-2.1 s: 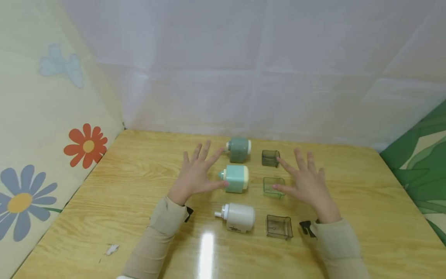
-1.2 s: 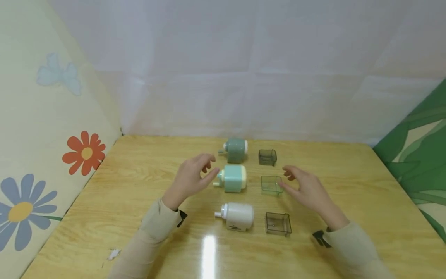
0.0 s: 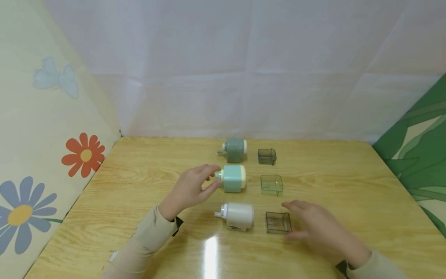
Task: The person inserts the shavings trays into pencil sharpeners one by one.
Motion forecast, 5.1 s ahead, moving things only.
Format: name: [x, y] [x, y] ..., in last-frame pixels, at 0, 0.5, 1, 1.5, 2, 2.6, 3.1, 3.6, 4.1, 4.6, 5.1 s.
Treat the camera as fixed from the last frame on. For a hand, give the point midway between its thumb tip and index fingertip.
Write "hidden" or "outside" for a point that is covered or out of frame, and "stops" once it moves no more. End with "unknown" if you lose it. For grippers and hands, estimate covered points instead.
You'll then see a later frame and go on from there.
large smoky gray transparent shavings tray: [278, 223] [278, 223] [278, 223] [278, 222] [277, 222] [273, 221] [271, 220] [268, 219] [265, 219] stops
left hand: [230, 177] [231, 180] [245, 198] [250, 211] stops
right hand: [292, 221] [289, 223] [288, 224] [288, 225] [288, 224] [284, 222] [281, 222] [278, 221] [275, 221] [274, 220] [271, 220]

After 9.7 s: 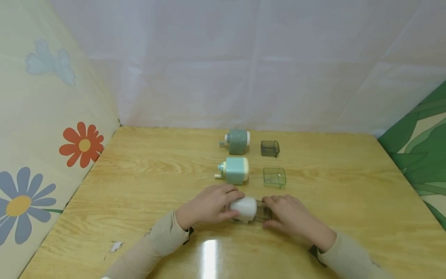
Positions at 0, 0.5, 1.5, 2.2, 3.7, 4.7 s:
right hand: [272, 214] [272, 219] [270, 216] [267, 215] [267, 218] [264, 218]

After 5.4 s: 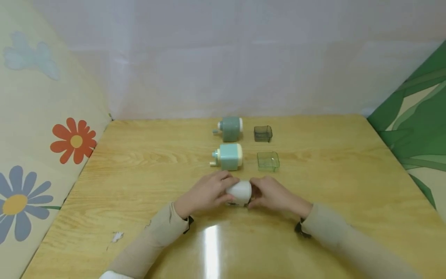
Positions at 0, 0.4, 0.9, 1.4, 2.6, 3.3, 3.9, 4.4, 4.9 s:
left hand: [247, 191] [247, 190] [248, 188] [243, 178] [241, 177] [243, 174] [240, 150] [242, 147] [243, 152]
right hand: [258, 201] [255, 200] [262, 190] [275, 167] [279, 161] stops

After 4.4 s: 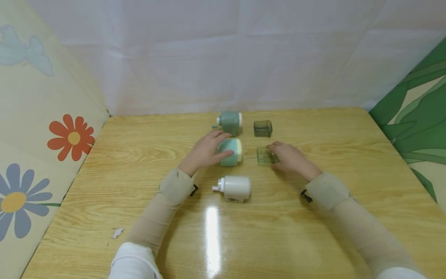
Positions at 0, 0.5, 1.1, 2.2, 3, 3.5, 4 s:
light green transparent shavings tray: [267, 157] [268, 156] [267, 156] [261, 156] [256, 156] [253, 156] [250, 156]
right hand: [279, 157] [279, 157] [279, 157] [273, 156] [268, 156] [265, 157] [261, 156]

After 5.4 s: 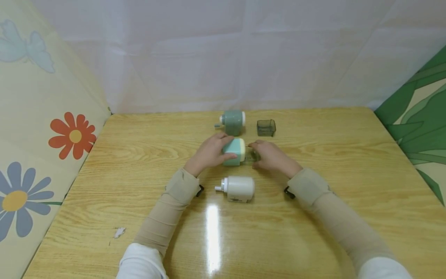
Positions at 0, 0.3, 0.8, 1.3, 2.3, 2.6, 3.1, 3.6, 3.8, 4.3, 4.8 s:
left hand: [245, 147] [245, 147] [245, 147] [245, 147] [245, 148] [245, 147] [245, 147] [245, 147] [245, 148] [245, 147] [242, 136]
right hand: [260, 155] [259, 156] [258, 156] [255, 156] [255, 154] [256, 155] [254, 155] [251, 155] [248, 153] [247, 153] [256, 146]

